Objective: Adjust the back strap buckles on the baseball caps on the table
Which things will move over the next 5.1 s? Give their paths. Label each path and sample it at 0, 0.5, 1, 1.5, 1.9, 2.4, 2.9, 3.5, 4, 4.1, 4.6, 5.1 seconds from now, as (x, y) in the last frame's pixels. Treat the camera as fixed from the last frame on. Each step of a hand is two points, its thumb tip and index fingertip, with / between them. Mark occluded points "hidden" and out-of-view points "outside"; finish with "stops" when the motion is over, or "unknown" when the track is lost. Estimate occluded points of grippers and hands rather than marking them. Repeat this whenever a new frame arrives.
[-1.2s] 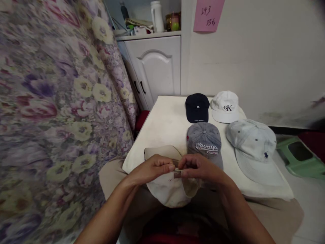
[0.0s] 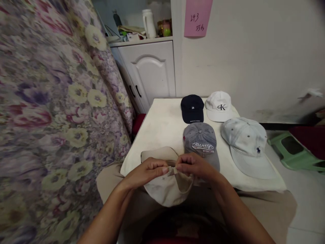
left hand: (170, 169)/(162, 178) (169, 167)/(160, 175) (169, 167)/(159, 174) (169, 167)/(163, 175) (170, 166)/(160, 175) (166, 176)/(162, 178) (160, 174)/(159, 175) (167, 175)/(164, 176) (172, 169)/(167, 173) (171, 167)/(166, 171) (170, 171)/(167, 175) (170, 167)/(166, 171)
right hand: (175, 169)/(177, 172) (173, 172)/(173, 173) (174, 170)/(172, 165) (171, 177)/(169, 174) (171, 176)/(172, 175) (173, 171)/(174, 173) (175, 170)/(172, 172) (176, 170)/(174, 171) (171, 171)/(173, 167) (171, 168)/(174, 167) (173, 167)/(174, 167) (172, 166)/(169, 164)

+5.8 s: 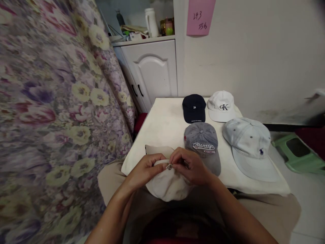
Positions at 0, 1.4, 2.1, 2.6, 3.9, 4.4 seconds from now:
left hand: (170, 165)/(166, 170) (171, 171)/(173, 164) (172, 170)/(174, 164) (171, 170)/(173, 165) stops
right hand: (174, 166)/(174, 167) (175, 165)/(173, 165) (175, 165)/(177, 165) (178, 163)/(179, 164) (177, 164)/(178, 164) (179, 162)/(179, 163)

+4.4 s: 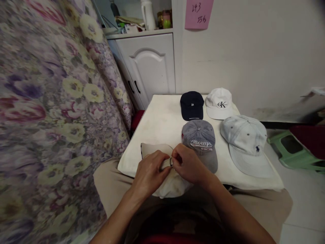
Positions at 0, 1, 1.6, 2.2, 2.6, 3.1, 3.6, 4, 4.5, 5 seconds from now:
left hand: (167, 166)/(170, 162) (168, 168)/(171, 162) (170, 170)/(168, 165) (167, 160)/(162, 170) (168, 160)/(163, 171) (167, 159)/(162, 170) (168, 158)/(162, 169) (169, 159)/(163, 169) (168, 158)/(162, 170) (169, 159)/(165, 169)
right hand: (176, 160)/(176, 161) (170, 163)/(172, 159) (170, 169)/(172, 165) (171, 168)/(172, 166) (172, 169)/(172, 166) (171, 169)/(171, 165) (171, 166)/(172, 164) (172, 167)/(171, 165) stops

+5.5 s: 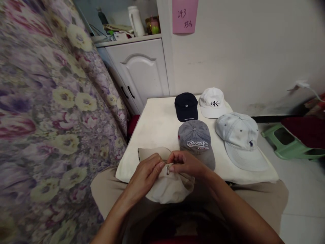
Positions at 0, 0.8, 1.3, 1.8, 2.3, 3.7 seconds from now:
beige baseball cap: (168, 178) (165, 179) (164, 177) (163, 178) (162, 179) (155, 187)
left hand: (165, 162)/(159, 174) (169, 172)/(168, 174) (162, 167)/(157, 176) (164, 170)/(161, 179) (165, 174)/(165, 180) (153, 175)/(144, 180)
right hand: (169, 171)/(169, 167) (169, 175)/(168, 168) (170, 166)/(173, 170) (169, 167)/(172, 171) (169, 168)/(174, 173) (158, 167)/(160, 170)

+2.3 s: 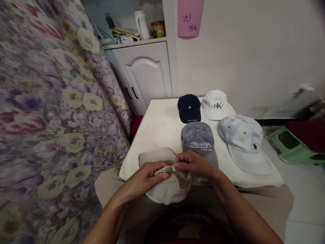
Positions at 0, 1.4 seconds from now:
beige baseball cap: (167, 178) (162, 185)
left hand: (171, 174)/(169, 179) (160, 173)/(151, 179)
right hand: (174, 167)/(178, 172) (164, 166)/(166, 169)

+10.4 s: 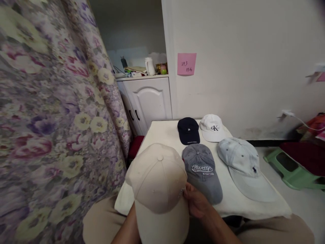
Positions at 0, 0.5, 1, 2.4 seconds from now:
beige baseball cap: (158, 190) (165, 196) (175, 195) (158, 191)
right hand: (185, 195)/(176, 186) (190, 197)/(183, 188) (198, 197)/(192, 185) (180, 173)/(179, 174)

